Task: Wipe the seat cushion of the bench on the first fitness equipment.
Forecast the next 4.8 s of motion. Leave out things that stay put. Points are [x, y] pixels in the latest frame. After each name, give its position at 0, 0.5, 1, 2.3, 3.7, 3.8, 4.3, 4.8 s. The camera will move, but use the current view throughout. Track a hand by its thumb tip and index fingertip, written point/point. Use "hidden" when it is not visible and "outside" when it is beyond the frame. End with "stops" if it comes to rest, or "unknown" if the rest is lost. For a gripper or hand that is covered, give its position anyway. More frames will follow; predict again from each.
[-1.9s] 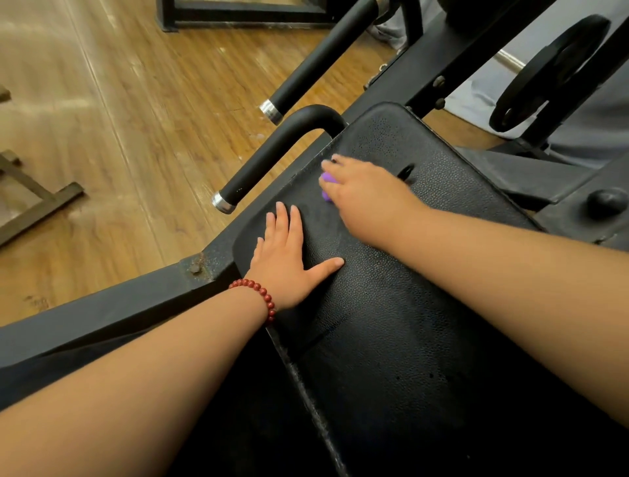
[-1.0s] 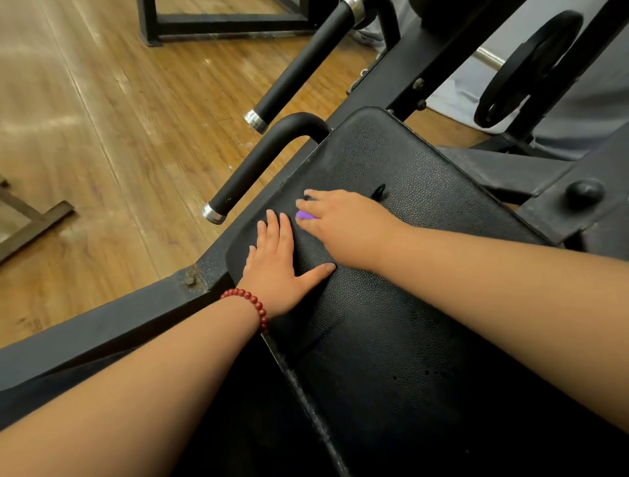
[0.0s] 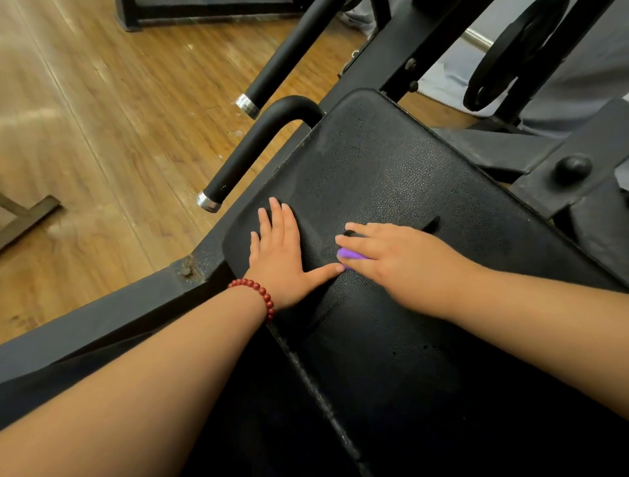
purple and black cleaning cloth: [352, 253] [385, 241] [416, 246] [439, 317] [437, 379] [458, 345] [460, 290] [393, 320]
left hand: [343, 264]/[283, 200] [355, 273]/[309, 201] [371, 293]/[326, 210] [391, 347]/[384, 249] [390, 359]/[405, 271] [388, 360]/[405, 272] [359, 356]/[383, 256] [358, 353]/[376, 251]
right hand: [367, 264]/[354, 255] [393, 257]/[382, 247] [423, 263]/[410, 244] [447, 342]/[429, 310] [455, 395]/[427, 362] [469, 364]/[447, 332] [461, 314]/[445, 290] [402, 335]/[387, 315]

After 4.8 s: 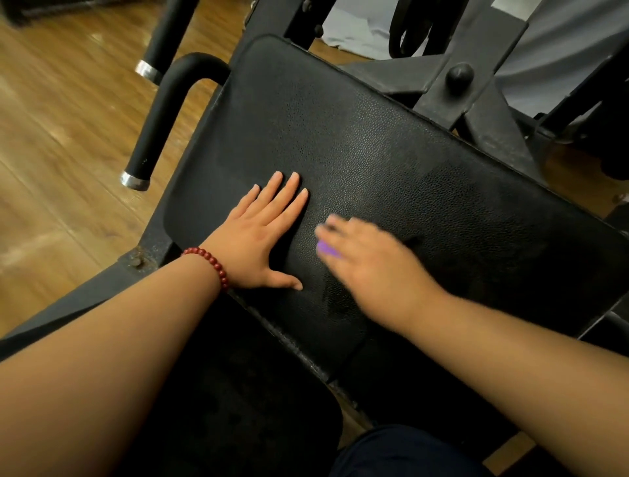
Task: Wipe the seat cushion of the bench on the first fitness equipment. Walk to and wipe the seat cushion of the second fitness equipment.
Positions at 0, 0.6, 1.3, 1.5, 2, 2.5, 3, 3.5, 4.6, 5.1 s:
purple and black cleaning cloth: [329, 248] [293, 259] [246, 195] [242, 169] [231, 169] [290, 217] [333, 285] [371, 375] outside hidden
left hand: [304, 286]/[304, 190] [278, 262]/[242, 164] [271, 244]/[209, 161] [271, 243]/[196, 165] [271, 240]/[197, 166] [274, 239]/[207, 163] [312, 264]/[295, 187] [332, 328]/[325, 258] outside unknown
right hand: [337, 258]/[326, 246] [296, 261]/[289, 253] [253, 199]/[235, 190] [249, 173]/[233, 164] [242, 178]/[234, 174] [301, 230]/[288, 222] [349, 296]/[329, 285] [381, 389]/[367, 369] outside unknown

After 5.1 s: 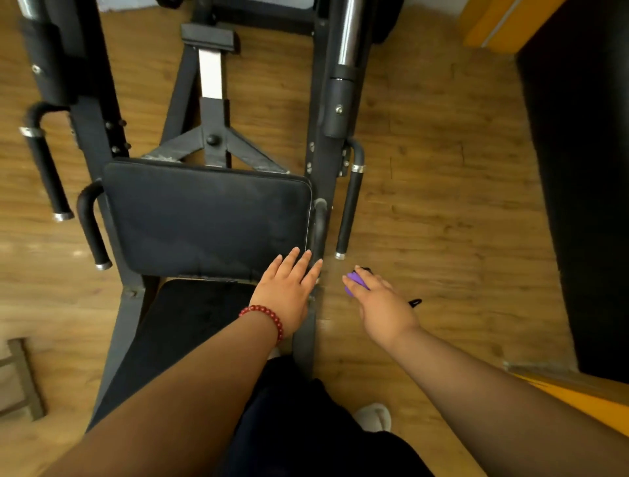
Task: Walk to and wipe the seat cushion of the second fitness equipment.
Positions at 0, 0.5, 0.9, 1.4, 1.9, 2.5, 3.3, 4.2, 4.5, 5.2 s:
purple and black cleaning cloth: [357, 281] [562, 377] outside outside outside outside hidden hidden hidden hidden
left hand: [309, 292]/[321, 251] [504, 369]/[537, 332] outside outside outside outside unknown
right hand: [366, 301]/[344, 268] [564, 403]/[544, 354] outside outside outside outside outside unknown

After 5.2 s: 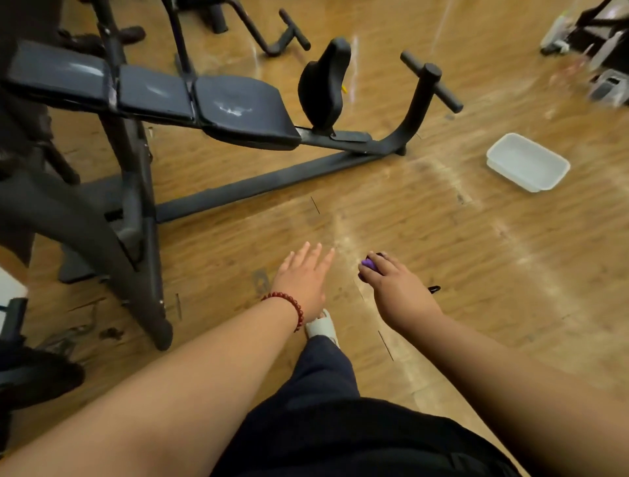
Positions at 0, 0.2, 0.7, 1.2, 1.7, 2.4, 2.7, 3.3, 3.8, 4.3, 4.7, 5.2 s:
purple and black cleaning cloth: [370, 264] [380, 211] [388, 134] [363, 90] [299, 65] [226, 42] [198, 47] [130, 58] [92, 47] [58, 44] [12, 37] [2, 42]
left hand: [324, 281]/[332, 239] [335, 226]/[344, 188] [350, 147]/[354, 116] [351, 107]/[342, 81] [285, 83]/[274, 61] [221, 57]/[200, 42] [198, 63]/[172, 50] [109, 66]/[81, 56] [62, 52]/[30, 39] [28, 49]/outside [32, 58]/outside [31, 60]/outside
right hand: [378, 281]/[357, 256] [389, 224]/[370, 203] [395, 143]/[379, 127] [375, 99]/[353, 87] [311, 71]/[290, 62] [236, 45]/[217, 45] [211, 49]/[189, 48] [144, 61]/[118, 57] [105, 47]/[69, 32] [70, 45]/[37, 33] [21, 42]/[5, 41] [9, 44]/outside

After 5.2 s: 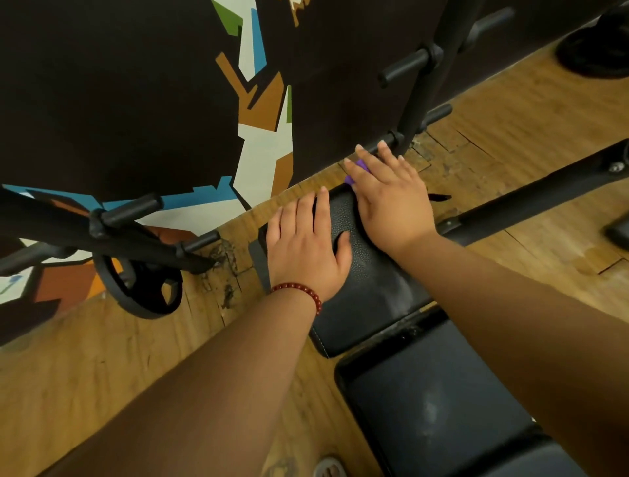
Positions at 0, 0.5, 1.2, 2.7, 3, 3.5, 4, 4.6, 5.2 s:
purple and black cleaning cloth: [359, 169] [360, 177] [364, 185] [371, 166] [338, 183] [353, 170] [301, 205] [316, 186] [289, 230]
left hand: [340, 231]/[316, 191] [339, 231]/[315, 191] [339, 233]/[315, 192] [329, 233]/[314, 187] [308, 233]/[298, 192] [308, 239]/[299, 200] [308, 237]/[289, 190] [291, 245]/[285, 200] [286, 254]/[282, 202]
right hand: [356, 184]/[350, 159] [359, 194]/[354, 169] [362, 205]/[358, 177] [377, 176]/[366, 158] [343, 193]/[334, 183] [350, 180]/[348, 173] [303, 224]/[298, 211] [320, 203]/[314, 196] [296, 248]/[282, 228]

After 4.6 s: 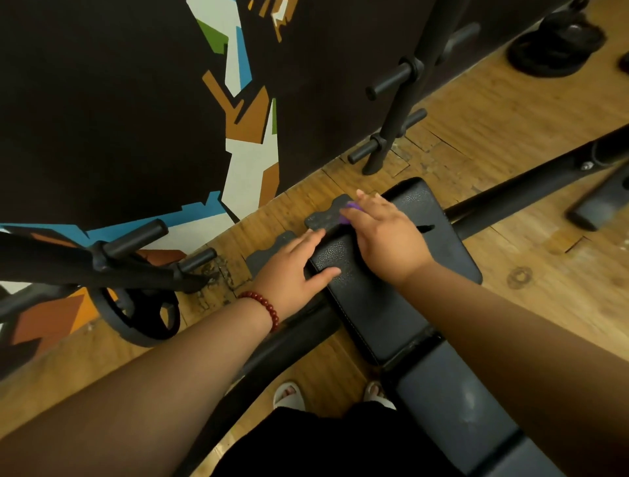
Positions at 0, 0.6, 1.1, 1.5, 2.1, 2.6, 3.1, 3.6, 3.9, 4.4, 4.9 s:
purple and black cleaning cloth: [352, 208] [332, 251] [367, 206] [383, 199] [352, 243] [374, 231] [397, 213] [408, 214] [421, 218] [431, 236] [444, 231]
left hand: [338, 266]/[322, 223] [335, 274]/[321, 225] [334, 274]/[322, 226] [335, 269]/[321, 226] [345, 250]/[333, 214] [356, 238]/[345, 206] [365, 237]/[354, 199] [382, 254]/[385, 212] [389, 262]/[383, 212] stops
right hand: [360, 224]/[347, 217] [343, 268]/[325, 250] [379, 224]/[363, 204] [389, 220]/[376, 196] [364, 263]/[345, 240] [385, 247]/[369, 225] [399, 231]/[391, 207] [405, 231]/[407, 200] [414, 239]/[420, 206] [424, 257]/[431, 224] [436, 251]/[443, 219]

